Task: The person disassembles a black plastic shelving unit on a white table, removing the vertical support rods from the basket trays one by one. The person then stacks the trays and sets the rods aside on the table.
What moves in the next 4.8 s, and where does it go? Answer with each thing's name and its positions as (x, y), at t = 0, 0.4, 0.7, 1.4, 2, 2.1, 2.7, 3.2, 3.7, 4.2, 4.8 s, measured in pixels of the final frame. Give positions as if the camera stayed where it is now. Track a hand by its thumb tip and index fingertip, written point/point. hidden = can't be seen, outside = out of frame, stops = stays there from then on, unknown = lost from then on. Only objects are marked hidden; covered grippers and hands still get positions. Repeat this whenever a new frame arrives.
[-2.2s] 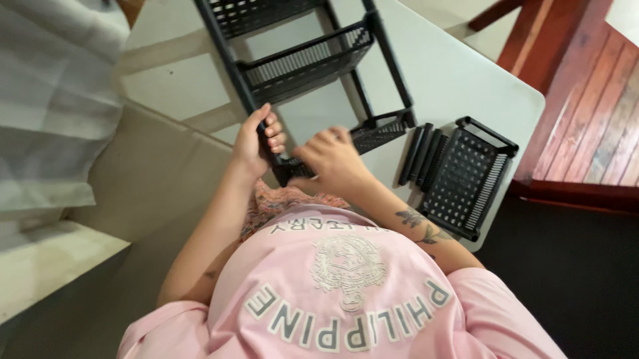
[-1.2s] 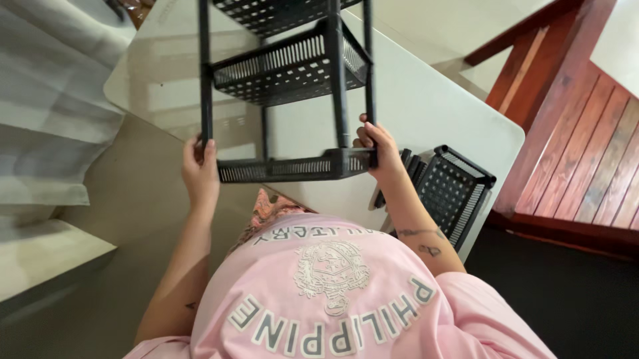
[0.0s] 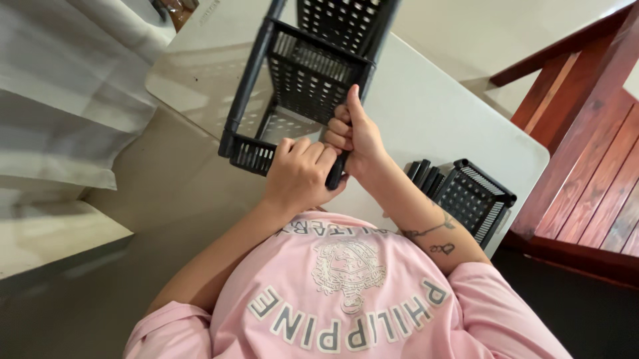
black plastic shelving unit: (324, 45) (321, 35) (322, 25) (332, 46) (327, 48) (329, 46) (339, 40) (328, 25) stops
black perforated basket tray: (280, 162) (278, 146) (276, 124) (267, 135) (261, 126) (261, 123) (265, 109) (281, 126) (304, 135) (353, 121) (394, 137)
black plastic support rod: hidden hidden hidden (347, 137) (344, 126) (344, 126) (361, 116) (271, 44) stops
black plastic support rod: (266, 120) (283, 94) (296, 82) (318, 120) hidden hidden hidden hidden hidden (323, 46) (323, 46)
black plastic support rod: (246, 85) (242, 59) (233, 50) (240, 65) (245, 75) (247, 74) (260, 69) (209, 17) stops
black plastic support rod: (351, 120) (343, 105) (332, 107) (233, 51) (232, 49) (230, 50) (245, 41) (228, 28) stops
left hand: (344, 174)/(328, 161) (329, 170)/(312, 164) (316, 163)/(296, 160) (236, 109)/(200, 89) (327, 181)/(316, 165) (325, 179)/(314, 164) (324, 174)/(309, 159) (325, 218)/(305, 185) (273, 165)/(262, 149) (316, 154)/(306, 141) (348, 151)/(345, 135)
right hand: (358, 87)/(353, 122) (356, 69)/(344, 101) (345, 116)/(344, 116) (368, 113)/(359, 132) (372, 104)/(354, 125) (373, 104)/(352, 124) (384, 105)/(355, 111) (327, 159)/(317, 158) (338, 165)/(336, 157) (379, 153)/(391, 133) (412, 171)/(426, 136)

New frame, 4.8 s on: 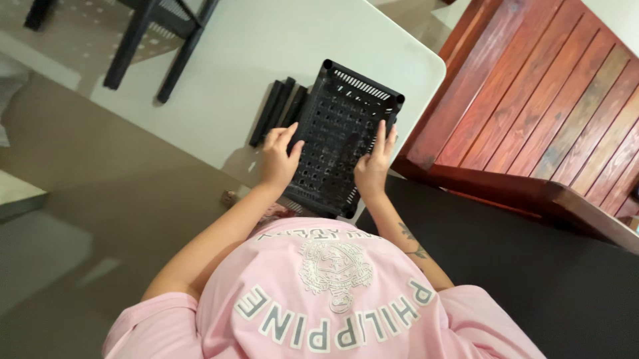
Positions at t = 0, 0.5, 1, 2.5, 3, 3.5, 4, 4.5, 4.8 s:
black plastic shelving unit: (165, 10) (165, 10) (165, 10) (90, 13) outside outside (95, 3) outside outside
black perforated basket tray: (337, 138) (333, 142) (412, 184) stops
black plastic support rod: (128, 48) (128, 48) (128, 48) (233, 87) (231, 100) (253, 107) (287, 130) (349, 144) (347, 151)
black plastic support rod: (180, 66) (180, 66) (180, 66) (185, 83) (183, 86) (212, 90) (226, 95) (254, 95) (255, 94)
black plastic support rod: (38, 14) (38, 14) (38, 14) (56, 120) (40, 103) (64, 105) (81, 110) (115, 102) (117, 101)
black plastic support rod: (101, 16) (101, 16) (101, 16) (45, 132) (25, 117) (36, 116) (43, 120) (65, 112) (67, 111)
left hand: (300, 141)/(295, 123) (296, 141)/(291, 123) (307, 158)/(291, 121) (210, 81)/(212, 47) (216, 87)/(212, 52) (213, 86)/(209, 49) (215, 88)/(204, 49) (217, 86)/(207, 47) (219, 86)/(210, 48)
right hand: (370, 157)/(382, 120) (363, 165)/(380, 129) (313, 154)/(324, 122) (253, 89)/(262, 77) (250, 78)/(240, 96) (256, 83)/(249, 88) (296, 112)/(292, 115) (344, 144)/(358, 114) (319, 124)/(329, 99)

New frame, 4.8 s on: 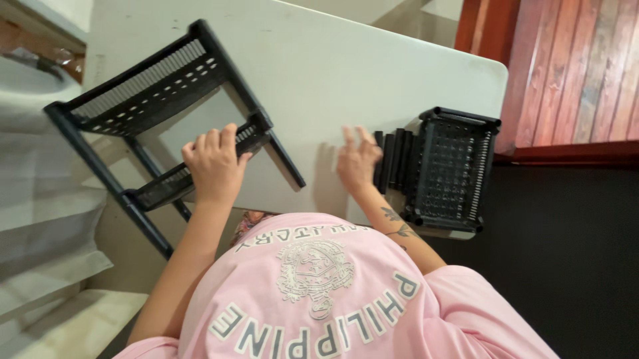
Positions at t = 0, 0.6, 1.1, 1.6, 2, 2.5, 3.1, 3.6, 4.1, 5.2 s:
black plastic shelving unit: (168, 122) (170, 121) (188, 104) (150, 130) (134, 124) (137, 115) (172, 130) (182, 130) (176, 128) (172, 129)
black plastic support rod: (287, 160) (298, 174) (307, 189) (274, 214) (287, 191) (360, 172) (363, 181) stops
black plastic support rod: (183, 210) (197, 217) (215, 225) (222, 237) (218, 216) (246, 191) (306, 178) (280, 195) (281, 195) (344, 175)
black plastic support rod: (149, 231) (135, 242) (157, 246) (181, 250) (203, 253) (224, 237) (247, 211) (279, 185) (269, 191) (289, 176)
left hand: (250, 155)/(233, 128) (253, 163)/(222, 140) (227, 182)/(167, 151) (256, 165)/(241, 133) (245, 151)/(224, 117) (244, 146)/(222, 115) (230, 196)/(172, 174) (185, 195)/(131, 185) (257, 183)/(235, 146) (259, 160)/(243, 128)
right hand: (343, 151)/(346, 127) (286, 147)/(299, 163) (302, 146)/(294, 148) (278, 157)/(263, 168) (298, 153)/(281, 162) (355, 162)/(355, 140) (304, 155)/(297, 154) (291, 153)/(285, 147) (288, 151)/(291, 157) (344, 167)/(349, 148)

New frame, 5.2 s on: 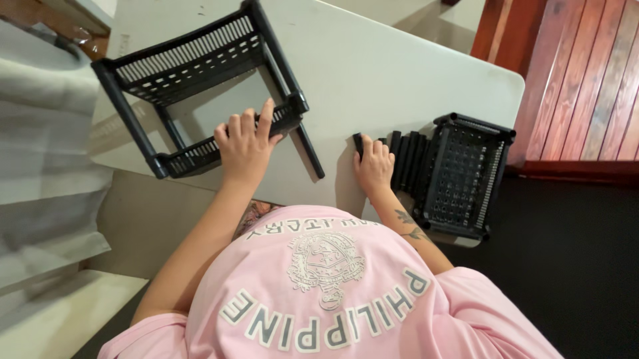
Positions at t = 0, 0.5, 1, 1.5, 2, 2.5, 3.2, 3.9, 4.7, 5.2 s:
black plastic shelving unit: (202, 95) (202, 96) (196, 104) (201, 106) (207, 104) (192, 106) (197, 98) (229, 117) stops
black plastic support rod: (310, 152) (312, 152) (318, 164) (321, 161) (333, 166) (323, 163) (351, 161) (363, 164) (368, 159) (368, 159)
left hand: (279, 137)/(269, 102) (279, 137)/(270, 102) (271, 151)/(245, 127) (271, 154)/(244, 132) (277, 155)/(246, 130) (270, 154)/(251, 130) (267, 152)/(250, 124) (280, 177)/(280, 147) (319, 180)/(295, 160) (305, 176)/(291, 171)
right hand: (357, 155)/(364, 136) (342, 154)/(344, 137) (295, 146)/(308, 150) (310, 137)/(314, 131) (329, 124)/(339, 156) (312, 135)/(307, 129) (343, 144)/(350, 130) (357, 147)/(362, 129) (304, 109)/(298, 105) (311, 104)/(304, 123)

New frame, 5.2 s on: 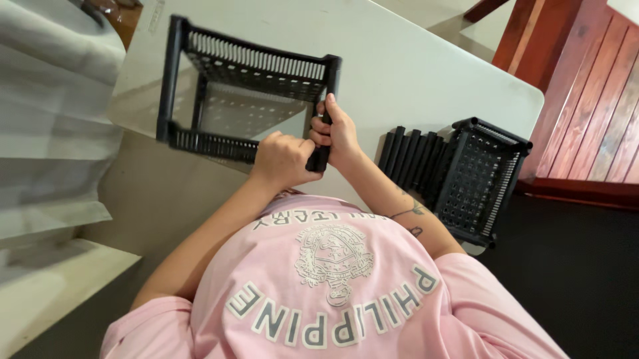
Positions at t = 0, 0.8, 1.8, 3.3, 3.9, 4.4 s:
black plastic shelving unit: (250, 100) (253, 97) (247, 103) (331, 101) (317, 111) (314, 121)
left hand: (318, 166)/(304, 159) (312, 170)/(299, 166) (309, 180)/(294, 171) (317, 173)/(309, 162) (302, 196)/(298, 153) (307, 210)/(306, 180)
right hand: (332, 95)/(323, 113) (335, 92)/(330, 112) (339, 90)/(328, 120) (322, 170)/(354, 157) (298, 198)/(321, 178) (301, 223)/(332, 196)

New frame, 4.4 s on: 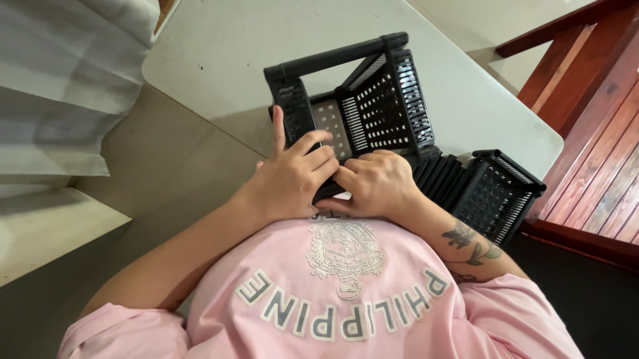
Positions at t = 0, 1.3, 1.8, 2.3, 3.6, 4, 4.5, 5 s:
black plastic shelving unit: (351, 110) (313, 112) (309, 123) (292, 66) (294, 110) (296, 107) (298, 98) (305, 80)
left hand: (325, 197)/(330, 166) (325, 165)/(310, 121) (316, 186)/(315, 166) (353, 162)/(333, 116) (335, 212)/(309, 197) (327, 197)/(308, 194) (335, 211)/(304, 186) (323, 174)/(318, 152)
right hand: (319, 207)/(354, 186) (316, 193)/(333, 175) (323, 213)/(339, 193) (369, 122)/(355, 115) (338, 205)/(327, 190) (338, 197)/(326, 178) (337, 200)/(324, 177) (340, 162)/(326, 147)

